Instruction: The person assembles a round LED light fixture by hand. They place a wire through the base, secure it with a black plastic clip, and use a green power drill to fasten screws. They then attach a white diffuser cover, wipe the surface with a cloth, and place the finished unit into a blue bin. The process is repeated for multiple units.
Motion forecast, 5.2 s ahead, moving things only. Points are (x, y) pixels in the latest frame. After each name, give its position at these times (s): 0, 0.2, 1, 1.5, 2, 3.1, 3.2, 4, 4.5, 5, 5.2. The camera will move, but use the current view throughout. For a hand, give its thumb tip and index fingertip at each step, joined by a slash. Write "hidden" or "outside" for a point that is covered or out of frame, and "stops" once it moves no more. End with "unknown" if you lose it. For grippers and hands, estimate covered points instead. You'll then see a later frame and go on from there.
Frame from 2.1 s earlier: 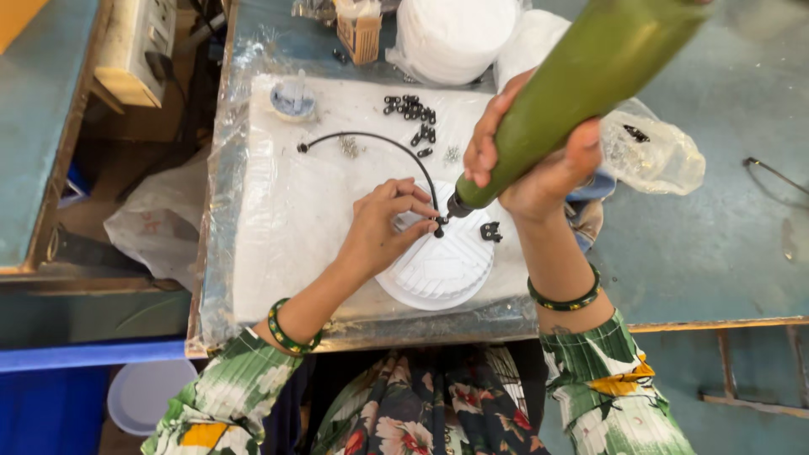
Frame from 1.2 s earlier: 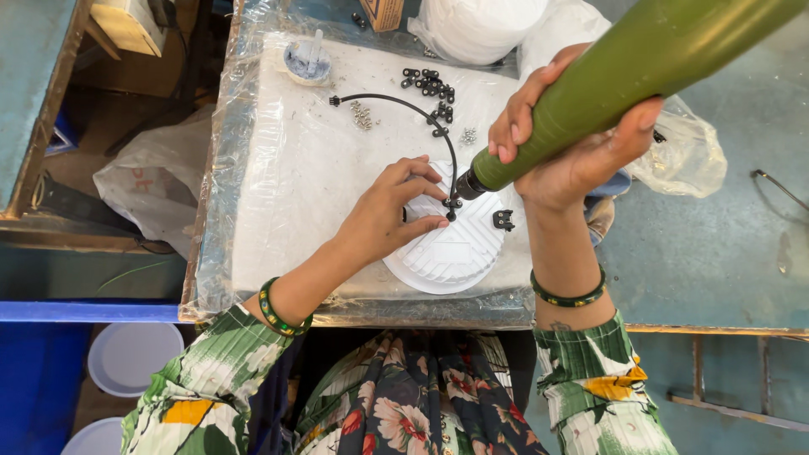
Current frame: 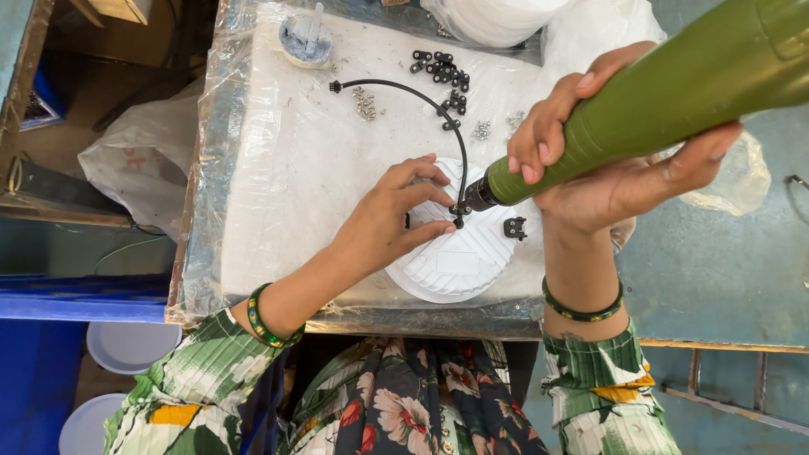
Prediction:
green power drill: (657, 99) (657, 88) (636, 73) (637, 75) (615, 92) (619, 102) (649, 102) (681, 122) (637, 111) (771, 137) outside
round white LED fixture housing with black wire: (451, 235) (451, 233) (448, 230) (449, 232) (448, 234) (446, 223) (447, 231) (453, 236) (451, 202) (462, 250) (470, 249)
left hand: (448, 233)/(446, 208) (449, 232)/(447, 207) (449, 231)/(447, 206) (451, 232)/(455, 202) (449, 232)/(449, 195) (454, 228)/(453, 186) (454, 229)/(458, 188) (456, 233)/(472, 199) (457, 219)/(458, 168) (459, 238)/(457, 188) (455, 236)/(450, 183)
right hand: (757, 144)/(590, 106) (756, 134)/(587, 100) (764, 85)/(576, 102) (759, 97)/(573, 91) (694, 140)/(559, 91) (665, 170)/(543, 118) (700, 180)/(566, 122) (604, 178)/(594, 125) (522, 151)/(560, 124) (652, 138)/(683, 101) (683, 123)/(717, 77)

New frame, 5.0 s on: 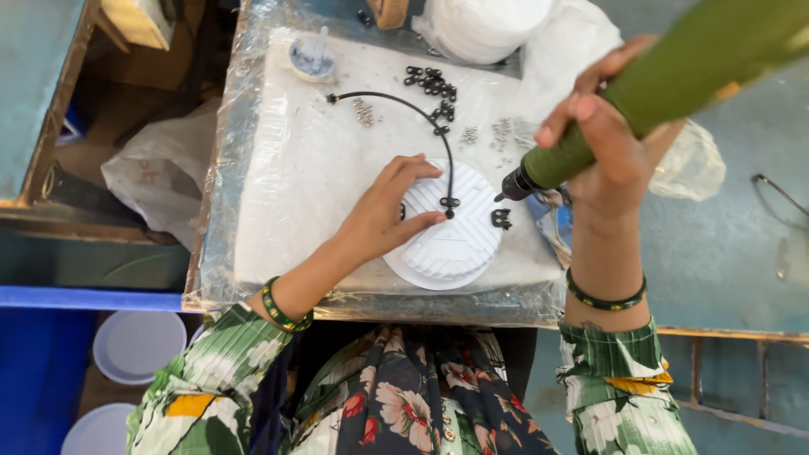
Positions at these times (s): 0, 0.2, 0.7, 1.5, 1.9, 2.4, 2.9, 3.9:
green power drill: (664, 86) (691, 84) (664, 61) (664, 61) (664, 61) (664, 61) (664, 61) hidden
round white LED fixture housing with black wire: (441, 226) (446, 224) (442, 218) (444, 219) (453, 230) (469, 261) (522, 196) (456, 208)
left hand: (440, 221)/(436, 175) (437, 219)/(430, 172) (426, 215)/(423, 166) (436, 216)/(430, 172) (444, 231)/(441, 190) (443, 252)/(443, 213) (458, 226)/(447, 142) (386, 189)/(385, 173)
right hand: (585, 105)/(608, 74) (606, 88)/(630, 52) (618, 219)/(610, 188) (447, 264)/(456, 260) (433, 313)/(438, 300) (461, 326)/(486, 275) (624, 222)/(591, 175) (535, 235)/(536, 224)

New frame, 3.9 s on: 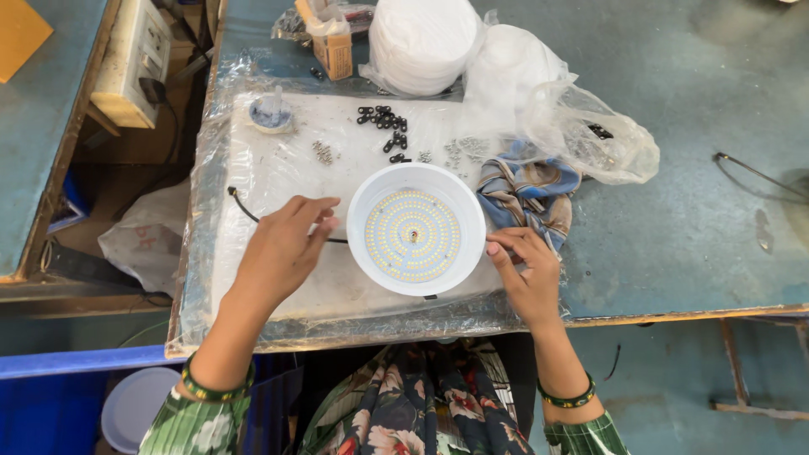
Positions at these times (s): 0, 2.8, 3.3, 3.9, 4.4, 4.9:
round white diffuser cover: hidden hidden hidden (321, 210) (316, 250) (325, 254)
right hand: (490, 244)/(491, 235) (506, 242)/(507, 241) (510, 247)/(507, 239) (439, 345)/(444, 332) (438, 300)/(449, 282) (435, 335)/(439, 320)

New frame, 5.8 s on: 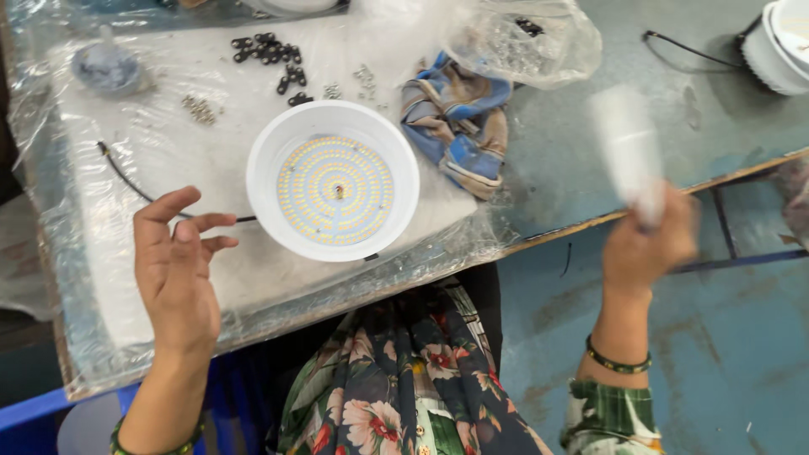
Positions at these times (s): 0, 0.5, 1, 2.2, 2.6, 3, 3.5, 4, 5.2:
round white LED fixture housing with black wire: (334, 181) (334, 181) (334, 181) (334, 181) (334, 181) (334, 181) (347, 173) (347, 171) (350, 179)
round white diffuser cover: (628, 152) (434, 177) (378, 182) (331, 170) (336, 164) (344, 162) (337, 157) (331, 153) (340, 169)
left hand: (186, 225)/(183, 193) (352, 229)/(345, 182) (303, 201)/(311, 169) (252, 194)/(249, 132) (275, 196)/(259, 140) (321, 233)/(266, 139) (315, 226)/(268, 139) (305, 215)/(269, 135) (321, 229)/(304, 153)
right hand: (641, 192)/(651, 188) (481, 180)/(479, 160) (474, 161)/(429, 146) (396, 231)/(390, 104) (406, 194)/(386, 105) (412, 217)/(377, 97) (409, 211)/(371, 120) (398, 208)/(367, 120) (400, 207)/(359, 138)

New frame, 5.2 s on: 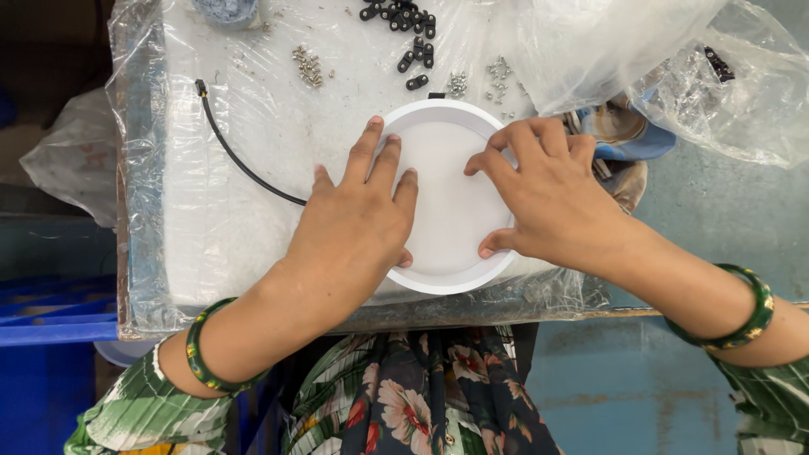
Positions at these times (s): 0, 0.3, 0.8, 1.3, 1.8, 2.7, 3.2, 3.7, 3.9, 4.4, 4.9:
round white LED fixture housing with black wire: (437, 197) (440, 194) (447, 207) (438, 232) (442, 239) (478, 177) (451, 226) (507, 304) (508, 322) (500, 342) (475, 338)
round white diffuser cover: (439, 198) (441, 197) (447, 209) (439, 223) (441, 247) (468, 208) hidden hidden hidden hidden hidden
left hand: (399, 259)/(406, 172) (396, 245)/(414, 158) (411, 233)/(396, 147) (370, 233)/(353, 174) (384, 243)/(361, 196) (383, 199)/(364, 154) (400, 281)/(377, 211) (471, 308)/(526, 225) (492, 330)/(540, 248) (453, 342)/(513, 288) (433, 334)/(469, 292)
right hand: (488, 255)/(470, 168) (488, 249)/(456, 146) (487, 243)/(507, 141) (496, 235)/(521, 185) (486, 242)/(502, 200) (535, 206)/(565, 146) (507, 217)/(523, 178) (508, 374)/(577, 282) (503, 367)/(539, 300) (527, 329)/(531, 306) (484, 324)/(495, 304)

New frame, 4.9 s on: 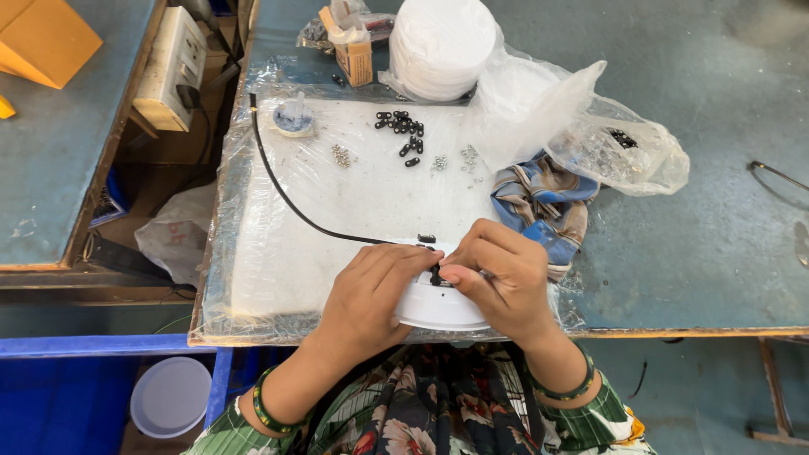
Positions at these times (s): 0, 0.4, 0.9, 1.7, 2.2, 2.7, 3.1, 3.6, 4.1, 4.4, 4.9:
round white LED fixture housing with black wire: (440, 288) (434, 283) (433, 284) (434, 289) (434, 290) (433, 291) (438, 287) (414, 293) (403, 294) (406, 291) (411, 291)
left hand: (416, 303)/(432, 252) (410, 299)/(429, 250) (423, 296)/(427, 252) (420, 298)/(425, 258) (419, 302)/(428, 259) (419, 305)/(432, 256) (420, 309)/(439, 253) (392, 292)/(404, 253) (388, 294)/(389, 255) (390, 294)/(393, 255) (393, 304)/(402, 260)
right hand: (441, 268)/(453, 264) (436, 260)/(451, 261) (435, 264)/(449, 261) (430, 274)/(448, 268) (434, 275)/(454, 269) (441, 275)/(456, 269) (454, 268)/(466, 266) (409, 254)/(429, 262) (386, 253)/(414, 261) (395, 247)/(421, 259) (402, 247)/(431, 259)

